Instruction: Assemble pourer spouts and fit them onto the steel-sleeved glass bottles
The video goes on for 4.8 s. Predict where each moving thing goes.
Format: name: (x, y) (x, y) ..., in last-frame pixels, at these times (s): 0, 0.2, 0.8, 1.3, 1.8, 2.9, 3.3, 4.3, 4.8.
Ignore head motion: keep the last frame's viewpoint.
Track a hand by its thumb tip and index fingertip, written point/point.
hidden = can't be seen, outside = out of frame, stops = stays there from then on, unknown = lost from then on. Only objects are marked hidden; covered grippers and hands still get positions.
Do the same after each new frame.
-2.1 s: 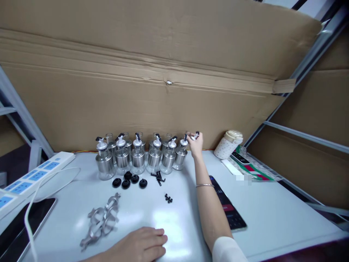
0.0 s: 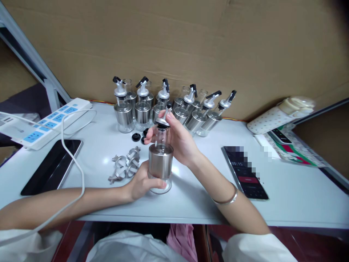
steel-sleeved glass bottle: (160, 161) (160, 164) (161, 171) (163, 173) (162, 173) (234, 121) (215, 125) (209, 122) (210, 121)
assembled silver and black pourer spout: (164, 119) (166, 121) (167, 130) (170, 138) (166, 145) (283, 93) (237, 104) (227, 103) (226, 102)
left hand: (169, 184)/(168, 173) (167, 186)/(168, 175) (168, 192)/(167, 179) (167, 194)/(166, 181) (171, 194)/(169, 176) (170, 175)/(172, 170) (172, 181)/(174, 175) (171, 180)/(175, 177) (172, 198)/(176, 204)
right hand: (166, 112)/(159, 121) (169, 116)/(153, 125) (174, 123)/(157, 132) (173, 132)/(159, 140) (169, 165)/(152, 145) (241, 115)/(243, 116) (211, 122)/(226, 116) (223, 112)/(214, 112) (151, 154)/(146, 142)

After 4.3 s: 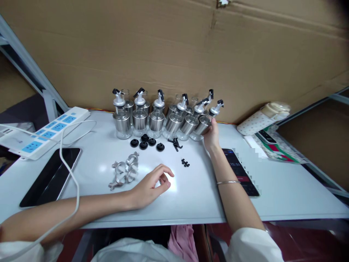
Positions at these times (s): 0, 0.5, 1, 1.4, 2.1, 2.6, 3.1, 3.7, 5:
silver spout body: hidden hidden hidden (131, 165) (154, 148) (164, 156) (162, 164) (160, 163) (169, 171)
pile of silver spout bodies: (125, 171) (125, 171) (124, 168) (136, 166) (142, 157) stops
left hand: (170, 182)/(173, 179) (171, 200)/(176, 205) (169, 205)/(179, 206) (168, 200)/(178, 204) (171, 177)/(170, 177) (167, 164)/(166, 168) (167, 165)/(165, 167) (167, 166)/(162, 169) (171, 182)/(174, 175)
right hand: (214, 117)/(206, 116) (150, 158)/(145, 148) (117, 182)/(119, 171) (125, 175)/(128, 163) (150, 156)/(149, 150) (168, 157)/(166, 157) (166, 158)/(167, 156) (163, 161)/(165, 164) (185, 155)/(183, 157)

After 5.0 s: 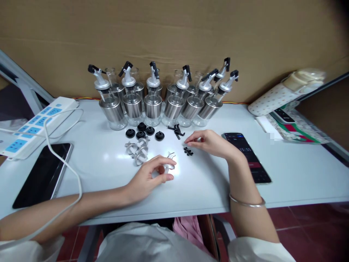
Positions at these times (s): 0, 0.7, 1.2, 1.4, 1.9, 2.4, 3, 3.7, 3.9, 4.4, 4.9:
silver spout body: (168, 164) (168, 163) (166, 162) (167, 162) (168, 163) (169, 163) (167, 162) (167, 136) (182, 135) (183, 146) (171, 145)
small black plug: (185, 148) (184, 146) (174, 149) (172, 149) (173, 151) (175, 154) (173, 154) (175, 145) (175, 142) (177, 136) (179, 132)
black rubber stopper: (159, 135) (159, 135) (159, 135) (159, 135) (159, 135) (159, 135) (159, 135) (159, 136) (165, 134) (165, 155) (162, 156)
left hand: (172, 176)/(175, 168) (171, 174)/(175, 166) (170, 172)/(172, 164) (170, 172)/(173, 164) (171, 174)/(174, 166) (171, 178)/(177, 170) (169, 175)/(174, 168) (165, 164)/(165, 149) (163, 157)/(163, 150) (161, 158)/(160, 161) (158, 158)/(155, 162)
right hand: (187, 144)/(185, 145) (186, 143)/(183, 146) (172, 149)/(177, 149) (171, 150)/(177, 150) (172, 153)/(176, 152) (173, 148)/(162, 159) (171, 148)/(163, 157) (166, 123)/(163, 134) (183, 117)/(179, 133) (179, 127)/(178, 145) (173, 140)/(173, 141)

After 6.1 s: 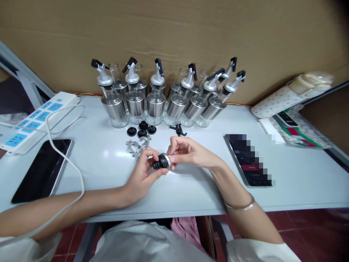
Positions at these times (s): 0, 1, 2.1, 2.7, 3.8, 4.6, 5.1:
silver spout body: (166, 161) (165, 157) (163, 159) (162, 155) stops
small black plug: hidden hidden hidden hidden (156, 146) (165, 144) (163, 143)
black flip lever: (182, 133) (182, 133) (182, 133) (182, 133) (184, 134) (179, 134) (174, 145)
left hand: (167, 168)/(156, 162) (162, 164)/(165, 157) (159, 170)/(159, 162) (159, 164)/(152, 161) (166, 168)/(160, 159) (166, 164)/(162, 151) (163, 161)/(162, 152)
right hand: (168, 162)/(175, 157) (168, 167)/(162, 155) (168, 171)/(165, 165) (167, 167)/(164, 159) (190, 132)/(187, 133) (181, 136)/(181, 135) (173, 150)/(175, 146)

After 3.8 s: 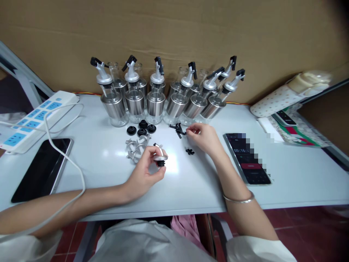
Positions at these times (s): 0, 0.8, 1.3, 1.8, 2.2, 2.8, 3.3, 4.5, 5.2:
small black plug: (155, 145) (165, 142) (163, 142) (163, 142) (164, 145) (166, 145) (167, 147) (169, 147) hidden
black flip lever: (183, 132) (179, 133) (174, 144) (167, 150) (168, 151) (170, 152) (173, 151) (175, 152) (171, 152)
left hand: (165, 167)/(159, 158) (166, 163)/(161, 150) (163, 160)/(161, 151) (166, 161)/(161, 147) (167, 164)/(163, 145) (165, 162)/(166, 143) stops
right hand: (190, 131)/(186, 132) (180, 135)/(181, 133) (173, 148)/(174, 145) (170, 148)/(169, 148) (170, 150)/(169, 147) (169, 153)/(172, 146) (172, 152)/(170, 146) (169, 147)/(171, 147) (169, 155)/(170, 147)

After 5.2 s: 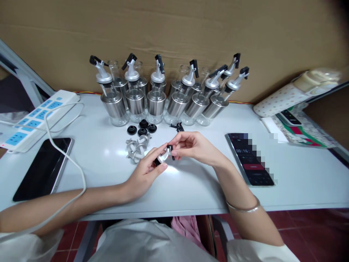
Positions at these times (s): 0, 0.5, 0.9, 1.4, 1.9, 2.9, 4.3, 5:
silver spout body: (164, 156) (164, 156) (162, 157) (164, 160) (165, 162) (165, 162) (159, 164) (158, 162)
black rubber stopper: (158, 162) (157, 161) (155, 162) (158, 164) (159, 166) (159, 166) (153, 166) (151, 165)
black flip lever: (172, 152) (172, 153) (171, 155) (172, 158) (173, 161) (173, 160) (168, 161) (165, 160)
left hand: (167, 163)/(169, 144) (168, 164)/(169, 145) (166, 160)/(168, 147) (166, 163)/(168, 152) (167, 163)/(170, 154) (167, 165)/(170, 153) (170, 171)/(158, 160) (167, 167)/(156, 158)
right hand: (170, 155)/(171, 147) (170, 154)/(173, 148) (172, 164)/(172, 150) (173, 168)/(174, 154) (172, 167)/(176, 155) (171, 163)/(177, 154) (167, 168)/(171, 155) (168, 162)/(171, 156)

